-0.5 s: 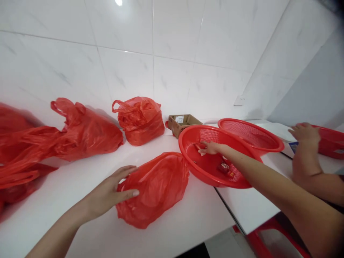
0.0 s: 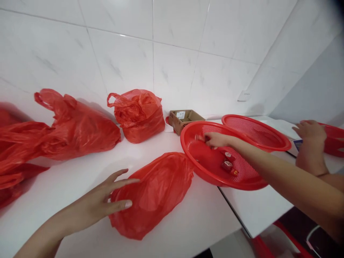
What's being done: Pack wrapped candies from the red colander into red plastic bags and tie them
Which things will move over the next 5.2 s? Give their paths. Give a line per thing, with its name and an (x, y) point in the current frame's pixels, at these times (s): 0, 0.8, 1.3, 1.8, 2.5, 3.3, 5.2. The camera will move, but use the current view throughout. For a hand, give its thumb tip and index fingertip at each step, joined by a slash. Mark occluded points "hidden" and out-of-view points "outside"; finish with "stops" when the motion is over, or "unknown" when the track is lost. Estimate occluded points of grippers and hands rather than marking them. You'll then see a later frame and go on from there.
bunch of red wrapped candies: (189, 165) (161, 193) (161, 186) stops
bunch of red wrapped candies: (229, 163) (229, 163) (229, 163) (229, 161) (149, 182) stops

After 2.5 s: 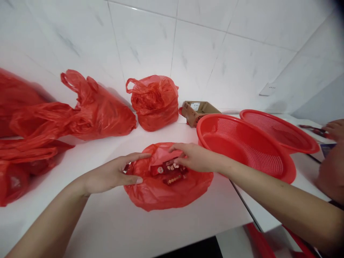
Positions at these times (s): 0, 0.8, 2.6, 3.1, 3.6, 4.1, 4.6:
red plastic bag: (167, 179) (168, 175) (170, 175) (167, 175) (164, 175) stops
left hand: (144, 176)/(152, 153) (147, 173)/(154, 153) (145, 178)/(153, 151) (144, 174)/(151, 151) (142, 169)/(145, 142) (123, 177)/(120, 181) (69, 153)/(80, 157)
right hand: (177, 159)/(170, 153) (225, 160)/(219, 155) unknown

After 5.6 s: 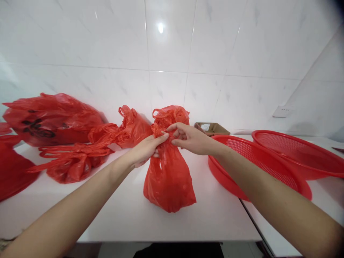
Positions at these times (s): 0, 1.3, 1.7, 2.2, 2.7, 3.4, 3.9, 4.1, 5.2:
red plastic bag: (169, 178) (171, 171) (168, 164) (169, 166) (171, 166) (168, 163) (175, 166) (174, 164) (65, 189)
left hand: (171, 134)/(164, 145) (150, 153)/(150, 161) (154, 147)/(155, 152) (159, 150)/(160, 153) (158, 155)/(159, 157) (145, 156)/(145, 159) (171, 162)/(171, 160) (166, 157)/(166, 156) (55, 178)/(68, 170)
right hand: (173, 139)/(168, 132) (186, 151)/(185, 157) (189, 152)/(185, 155) (181, 150)/(179, 153) (184, 153)/(185, 155) (191, 152)/(190, 153) (195, 150)/(191, 151) (189, 149)/(187, 149) (171, 163)/(170, 164)

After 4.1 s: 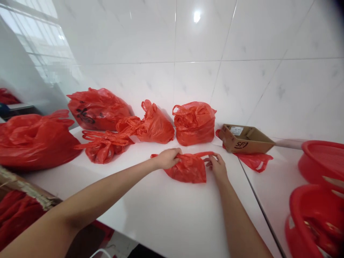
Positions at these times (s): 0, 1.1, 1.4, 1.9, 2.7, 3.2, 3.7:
red plastic bag: (188, 168) (91, 168) (88, 160) (88, 163) stops
red plastic bag: hidden hidden hidden hidden hidden (193, 103) (219, 122)
left hand: (179, 159)/(180, 158) (86, 158)/(96, 153) (88, 150)/(93, 146) unknown
right hand: (209, 155)/(207, 154) (184, 167)/(184, 168) (184, 167)/(184, 168) (184, 164)/(183, 166) (194, 118)/(194, 119) (197, 102)/(192, 103) (217, 104)/(210, 107)

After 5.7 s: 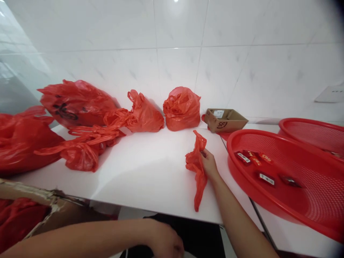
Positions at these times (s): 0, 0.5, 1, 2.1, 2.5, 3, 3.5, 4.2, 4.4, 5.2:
red plastic bag: (197, 165) (187, 168) (181, 150) (181, 169) (185, 178) (182, 165) (183, 166) (169, 164) (170, 164) (182, 167)
bunch of red wrapped candies: (245, 157) (245, 157) (245, 157) (245, 157) (245, 157) (242, 154) (251, 156) (184, 164) (187, 165) (192, 168)
left hand: (180, 253)/(183, 253) (186, 156)/(185, 161) (155, 148)/(156, 143) (159, 152)/(163, 149) (160, 150)/(165, 152) (159, 151)/(164, 148) (160, 153)/(165, 150) (146, 151)/(146, 141) (143, 151)/(142, 141) (152, 156)/(153, 144)
right hand: (196, 151)/(195, 152) (202, 149)/(203, 146) (212, 144)/(214, 144) (219, 146)/(213, 142) (241, 158)/(244, 148) (246, 157)/(242, 152) (251, 158)/(251, 153) (186, 171)/(183, 164) (197, 175)/(188, 165) unknown

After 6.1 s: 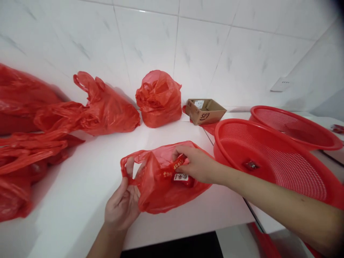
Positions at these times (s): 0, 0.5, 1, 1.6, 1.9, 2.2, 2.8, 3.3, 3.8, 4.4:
red plastic bag: (164, 179) (169, 176) (170, 176) (165, 171) (160, 153) (154, 121) (150, 136) (137, 123) (151, 131) (148, 129)
bunch of red wrapped candies: (176, 164) (170, 172) (170, 172) hidden hidden hidden hidden hidden hidden hidden
left hand: (125, 173)/(132, 158) (124, 178)/(129, 159) (130, 177)/(135, 157) (120, 160)/(128, 146) (90, 119)/(107, 123) (77, 79)/(90, 100) (110, 112)/(108, 94) (91, 112)/(94, 102) (112, 104)/(118, 94) (158, 113)/(164, 97)
right hand: (179, 169)/(176, 163) (195, 143)/(188, 135) (245, 164)/(249, 162) (206, 173)/(200, 170) (206, 127)/(204, 131) (213, 56)/(206, 55) (173, 158)/(174, 150) (171, 126)/(171, 128) (174, 105)/(172, 96) (156, 68)/(160, 71)

